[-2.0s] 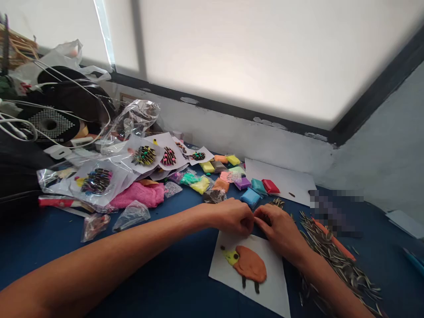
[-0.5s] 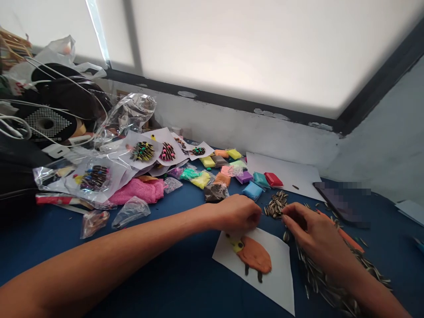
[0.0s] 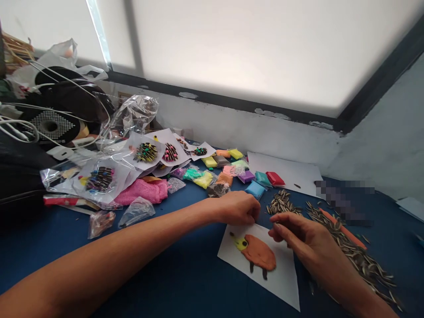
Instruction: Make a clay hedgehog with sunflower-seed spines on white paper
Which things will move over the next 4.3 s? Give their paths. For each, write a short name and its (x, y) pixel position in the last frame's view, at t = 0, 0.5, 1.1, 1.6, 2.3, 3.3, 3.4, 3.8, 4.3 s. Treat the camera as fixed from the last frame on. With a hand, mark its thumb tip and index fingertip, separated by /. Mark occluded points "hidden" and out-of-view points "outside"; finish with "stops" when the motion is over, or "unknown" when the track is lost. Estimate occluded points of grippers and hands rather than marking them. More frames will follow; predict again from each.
striped sunflower seed: (274, 224) (267, 223) (256, 234) (249, 238) (248, 239) (252, 240) stops
left hand: (250, 221)/(254, 222) (246, 220)/(248, 222) (244, 214)/(253, 226) (244, 213)/(253, 226) (244, 213)/(253, 226) stops
right hand: (272, 222)/(266, 221) (272, 225)/(261, 225) (262, 234)/(254, 236) (256, 243)/(248, 241) (254, 239)/(247, 241) (290, 229)/(295, 242) (289, 230)/(291, 240) (291, 226)/(292, 236) (288, 219)/(295, 229)

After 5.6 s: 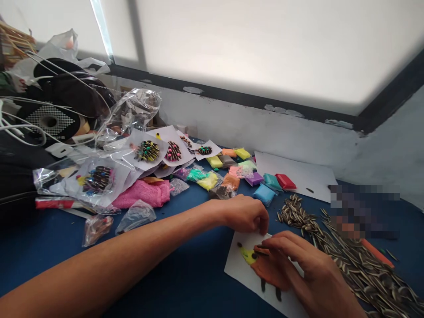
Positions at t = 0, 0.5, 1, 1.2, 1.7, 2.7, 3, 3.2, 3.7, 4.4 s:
striped sunflower seed: hidden hidden hidden hidden hidden (286, 235) (274, 245) (272, 245) (264, 247) (264, 247)
right hand: (272, 248)/(260, 250) (272, 251)/(258, 250) (269, 251)/(257, 251) (267, 253)/(260, 253) (294, 223)/(280, 215) (293, 236)/(288, 239) (287, 245)/(273, 248) (286, 247)/(273, 249) (279, 246)/(266, 251) (277, 247)/(265, 248)

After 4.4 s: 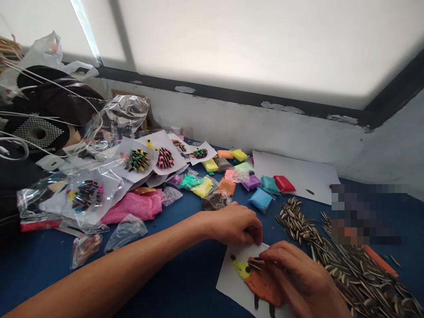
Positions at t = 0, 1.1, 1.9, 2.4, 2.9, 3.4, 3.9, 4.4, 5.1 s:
striped sunflower seed: hidden hidden hidden hidden hidden hidden (292, 231) (300, 241) (293, 250)
right hand: (270, 262)/(258, 263) (265, 262)/(256, 269) (297, 238)/(291, 237) (293, 235)/(288, 239) (286, 262)/(277, 264) (304, 242)/(291, 230) (297, 235)/(292, 237) (303, 242)/(298, 243) (290, 251)/(288, 245)

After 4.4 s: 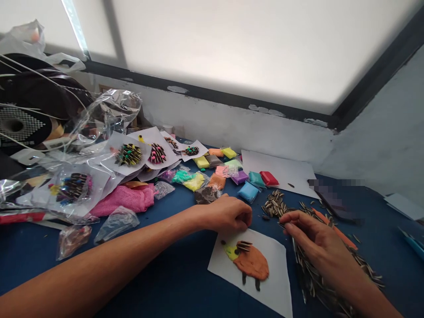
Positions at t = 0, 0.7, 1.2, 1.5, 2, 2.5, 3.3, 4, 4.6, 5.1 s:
striped sunflower seed: (282, 223) (276, 231) (264, 242) (262, 240) (262, 240) (260, 241) (251, 244) stops
right hand: (284, 220)/(280, 223) (273, 230)/(272, 226) (269, 240)/(262, 241) (267, 239)/(262, 246) (267, 239)/(265, 246) (265, 242)/(260, 246) (261, 244)/(252, 248) (259, 243)/(249, 248) (275, 234)/(264, 234) (270, 219)/(262, 217)

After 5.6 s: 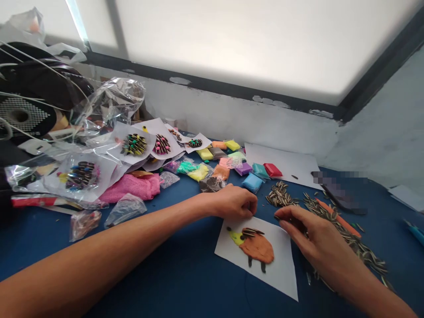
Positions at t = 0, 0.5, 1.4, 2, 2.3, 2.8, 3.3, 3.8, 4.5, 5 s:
striped sunflower seed: (277, 217) (262, 234) (256, 233) stops
striped sunflower seed: hidden hidden hidden hidden hidden hidden hidden hidden (281, 207) (276, 221)
left hand: (247, 214)/(250, 216) (248, 215)/(250, 216) (247, 215)/(250, 215) (248, 215)/(250, 216) (248, 214)/(250, 216) (247, 214)/(249, 217) (247, 216)/(248, 218) (248, 214)/(252, 218) (246, 209)/(248, 214) (253, 201)/(259, 206)
right hand: (280, 218)/(276, 221) (271, 234)/(264, 240) (265, 233)/(257, 238) (271, 228)/(267, 234) (291, 211)/(283, 210) (279, 207)/(275, 204) (277, 211)/(274, 212) (280, 211)/(273, 212) (283, 209)/(282, 213) (281, 224)/(279, 230)

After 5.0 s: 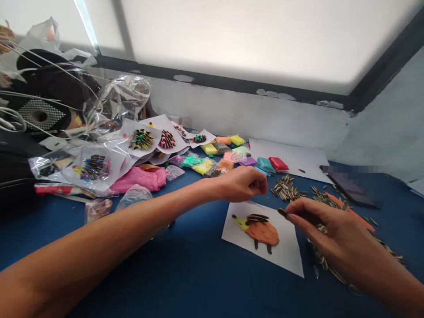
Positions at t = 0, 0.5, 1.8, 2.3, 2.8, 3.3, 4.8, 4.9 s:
striped sunflower seed: (282, 212) (285, 208) (263, 219) (261, 219) stops
left hand: (258, 192)/(264, 197) (291, 206)/(286, 204) (248, 202)/(256, 203) stops
right hand: (287, 213)/(285, 219) (288, 207)/(283, 205) (274, 222)/(267, 223) (270, 220)/(264, 223) (269, 217)/(263, 227) (299, 202)/(294, 203) (270, 229)/(258, 223) (270, 227)/(261, 229)

